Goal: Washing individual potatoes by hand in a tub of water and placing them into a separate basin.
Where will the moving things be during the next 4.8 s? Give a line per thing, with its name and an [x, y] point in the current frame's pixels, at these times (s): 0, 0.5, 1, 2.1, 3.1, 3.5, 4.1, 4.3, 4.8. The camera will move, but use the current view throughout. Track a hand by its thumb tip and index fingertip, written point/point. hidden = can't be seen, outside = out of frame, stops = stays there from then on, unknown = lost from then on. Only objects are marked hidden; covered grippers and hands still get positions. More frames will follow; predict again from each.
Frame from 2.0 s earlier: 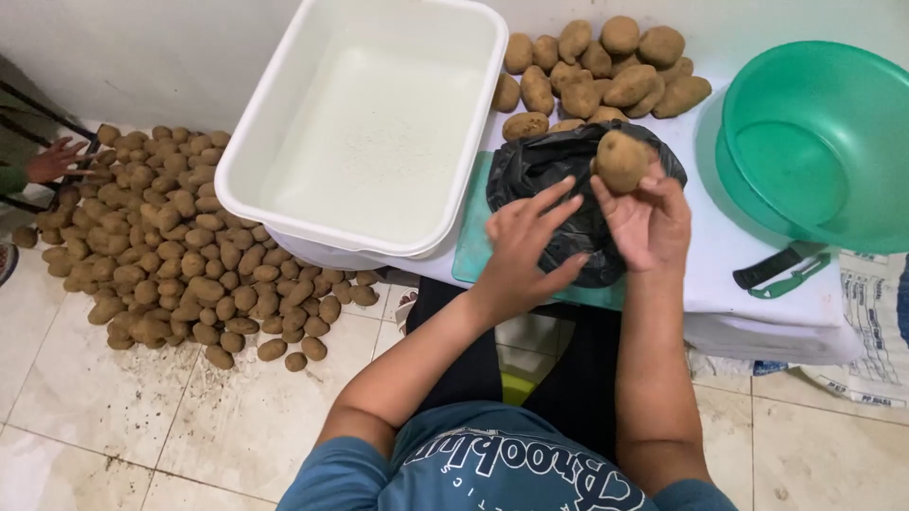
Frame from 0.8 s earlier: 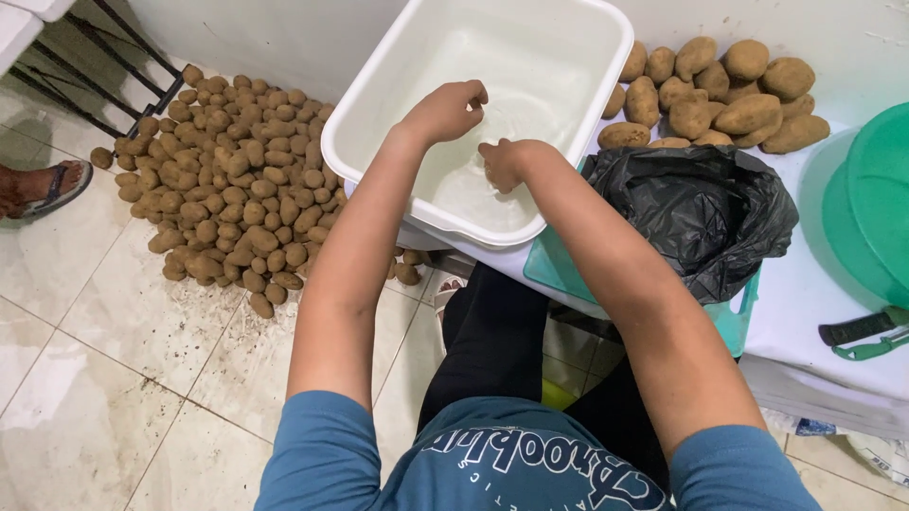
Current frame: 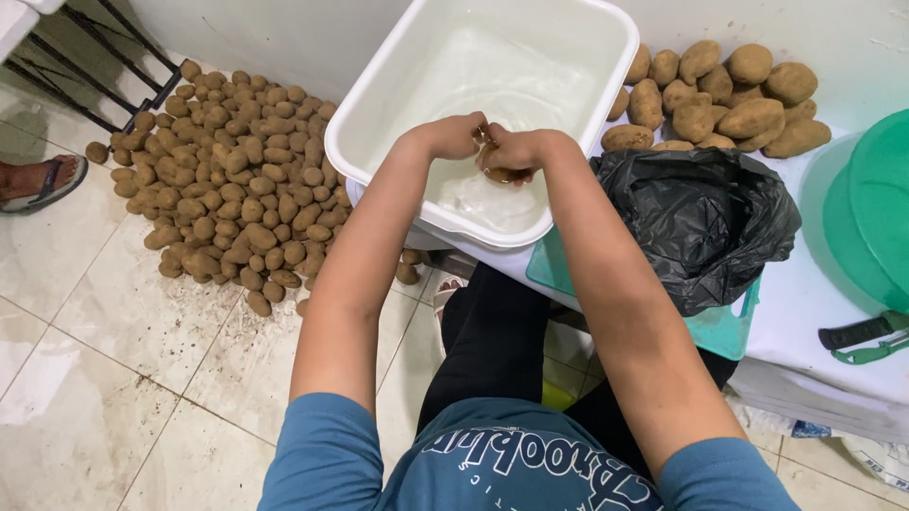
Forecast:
brown potato: [503, 166] [500, 145] [505, 105] [514, 106] [533, 111] [519, 114] [498, 127] [500, 126] [509, 122]
left hand: [474, 149]/[481, 136] [504, 169]/[495, 127] [499, 88]/[487, 113] [511, 76]/[510, 96] [532, 84]/[531, 97] [514, 83]/[515, 111] [502, 110]/[489, 122] [503, 113]/[499, 124] [512, 110]/[508, 116]
right hand: [479, 168]/[483, 147] [482, 122]/[495, 131] [493, 80]/[496, 92] [509, 96]/[511, 107] [540, 78]/[546, 107] [520, 89]/[528, 114] [489, 140]/[499, 118] [489, 141]/[506, 122] [520, 139]/[514, 117]

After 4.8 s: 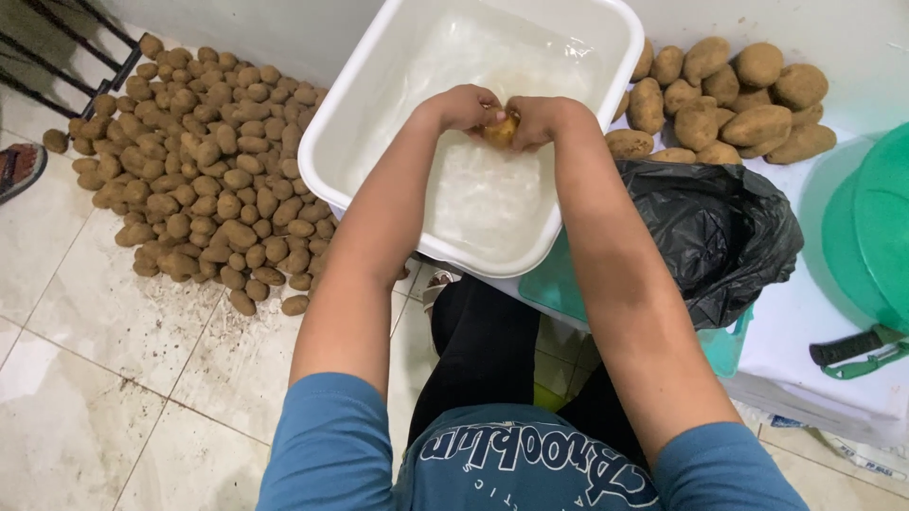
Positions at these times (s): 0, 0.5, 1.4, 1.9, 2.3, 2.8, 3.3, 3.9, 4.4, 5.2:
brown potato: [501, 129] [504, 127] [491, 178] [491, 174] [486, 180] [485, 171] [489, 161] [494, 154] [487, 180] [481, 173]
left hand: [504, 117]/[500, 122] [511, 107]/[502, 123] [500, 188]/[487, 174] [492, 177]/[486, 170] [490, 174]/[484, 175] [483, 151]/[477, 165] [496, 148]/[479, 156] [505, 140]/[482, 149] [501, 148]/[481, 169] [490, 157]/[485, 170]
right hand: [513, 149]/[506, 122] [517, 154]/[510, 124] [504, 214]/[490, 177] [500, 205]/[491, 170] [484, 214]/[487, 177] [476, 192]/[486, 164] [481, 186]/[489, 168] [476, 178]/[496, 158] [478, 211]/[488, 171] [469, 195]/[487, 170]

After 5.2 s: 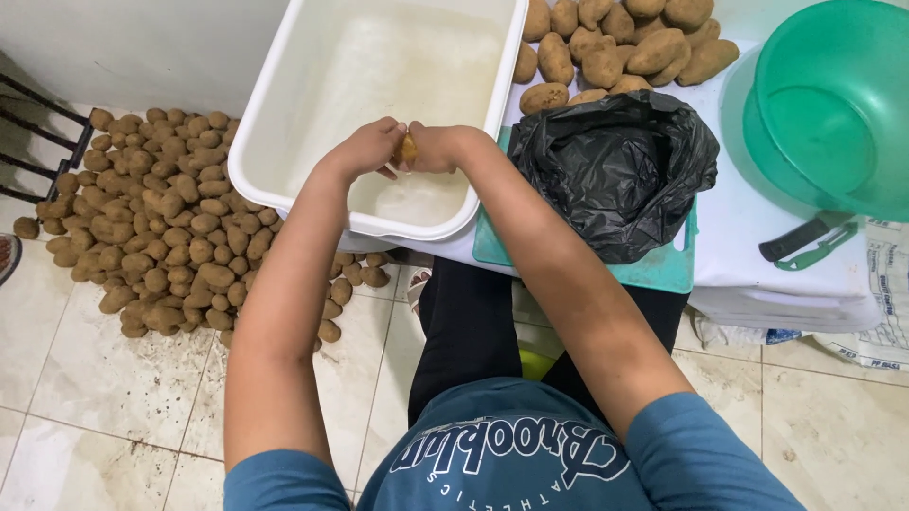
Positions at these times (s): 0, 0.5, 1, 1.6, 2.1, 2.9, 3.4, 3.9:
brown potato: [406, 148] [408, 150] [410, 153] [410, 160] [427, 169] [440, 186] [436, 178] [438, 179]
left hand: [406, 128]/[409, 143] [413, 152]/[406, 147] [412, 134]/[404, 139] [411, 134]/[415, 144] [396, 143]/[392, 143] [396, 139]/[394, 142] stops
right hand: [402, 171]/[416, 146] [408, 167]/[409, 160] [409, 176]/[418, 143] [423, 187]/[417, 152] [442, 197]/[412, 151] [428, 200]/[427, 190] [421, 181]/[419, 173] [423, 201]/[411, 163]

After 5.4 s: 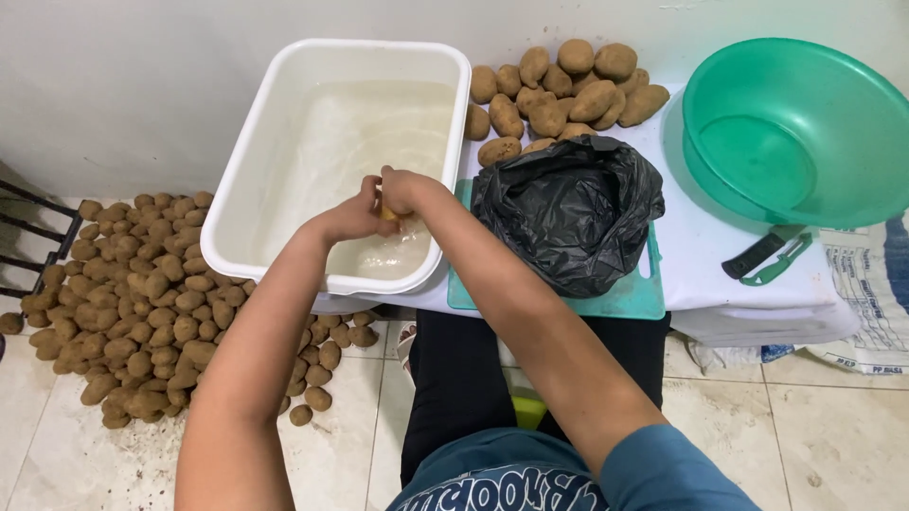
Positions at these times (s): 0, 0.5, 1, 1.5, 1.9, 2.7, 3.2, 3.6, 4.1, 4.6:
brown potato: [389, 212] [376, 212] [364, 212] [354, 211] [375, 209] [406, 228] [393, 160] [402, 186] [387, 172] [389, 176]
left hand: [405, 234]/[385, 192] [387, 223]/[374, 218] [384, 188]/[365, 197] [374, 192]/[376, 203] [373, 160]/[386, 190] [369, 184]/[359, 189] [365, 185]/[356, 187] [379, 183]/[384, 197] [380, 162]/[382, 147] [396, 151]/[390, 165]
right hand: [390, 208]/[391, 179] [387, 194]/[381, 159] [405, 201]/[396, 169] [388, 218]/[387, 181] [370, 233]/[376, 186] [398, 228]/[400, 227] [364, 147]/[383, 144] [389, 162]/[396, 173] [375, 142]/[374, 154] [380, 115]/[364, 162]

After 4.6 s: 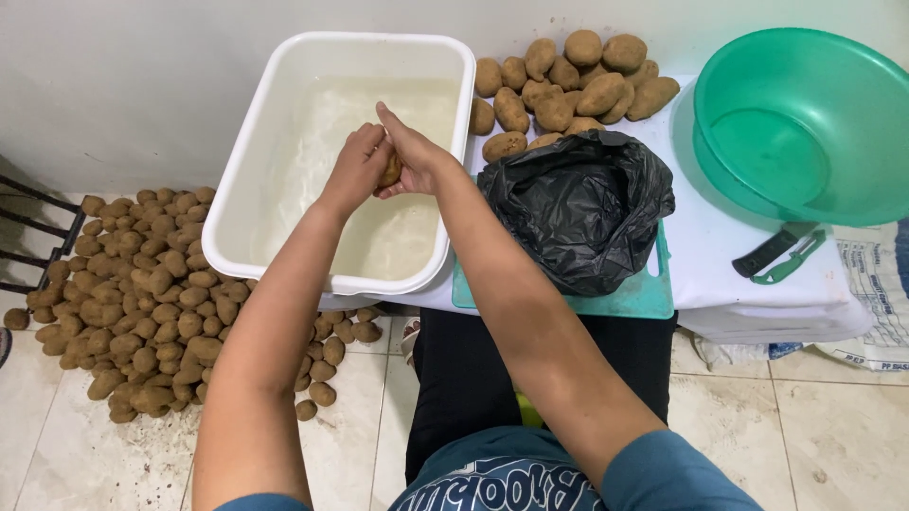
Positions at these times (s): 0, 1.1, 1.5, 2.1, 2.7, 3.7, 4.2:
brown potato: [388, 168] [388, 167] [388, 157] [392, 162] [396, 164] [401, 151] [394, 161]
left hand: [394, 143]/[389, 157] [397, 151]/[394, 154] [408, 169]/[404, 141] [400, 146]/[402, 148] [402, 141]/[403, 147] [363, 190]/[362, 215] [350, 119]/[371, 111]
right hand: [378, 106]/[362, 154] [387, 100]/[364, 155] [393, 97]/[382, 139] [392, 98]/[394, 136] [394, 99]/[394, 136] [411, 94]/[386, 140] [399, 102]/[392, 144]

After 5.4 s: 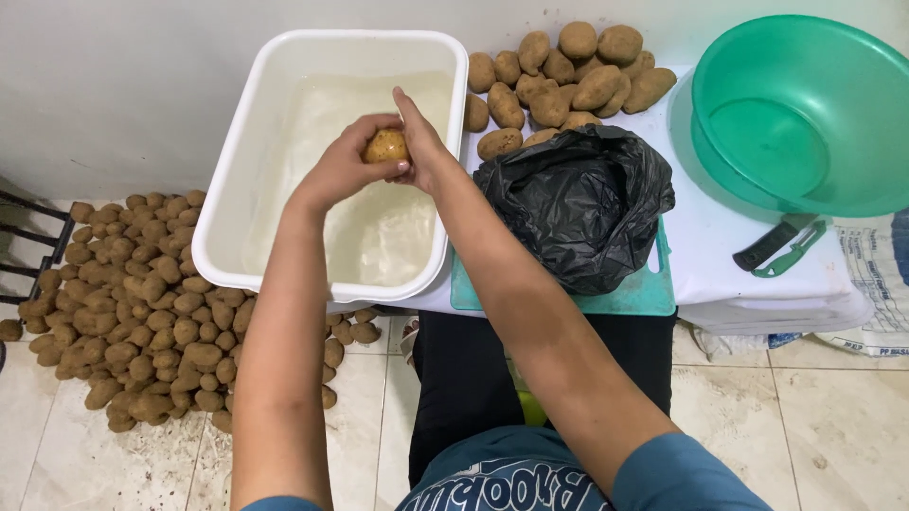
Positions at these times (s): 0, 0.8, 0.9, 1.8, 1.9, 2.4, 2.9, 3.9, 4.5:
brown potato: [386, 149] [388, 159] [389, 159] [386, 157] [382, 156] [386, 142] [383, 140] [370, 163] [374, 135]
left hand: [401, 167]/[405, 124] [380, 127]/[392, 139] [384, 134]/[396, 136] [381, 124]/[394, 128] [371, 124]/[388, 129] [398, 148]/[396, 115] [389, 153]/[389, 122] [345, 126]/[356, 160] [388, 133]/[374, 104]
right hand: [395, 86]/[378, 134] [383, 88]/[376, 137] [386, 90]/[378, 133] [374, 92]/[368, 128] [366, 89]/[365, 137] [394, 85]/[382, 117] [390, 84]/[390, 115] [348, 122]/[345, 137] [383, 88]/[367, 121]

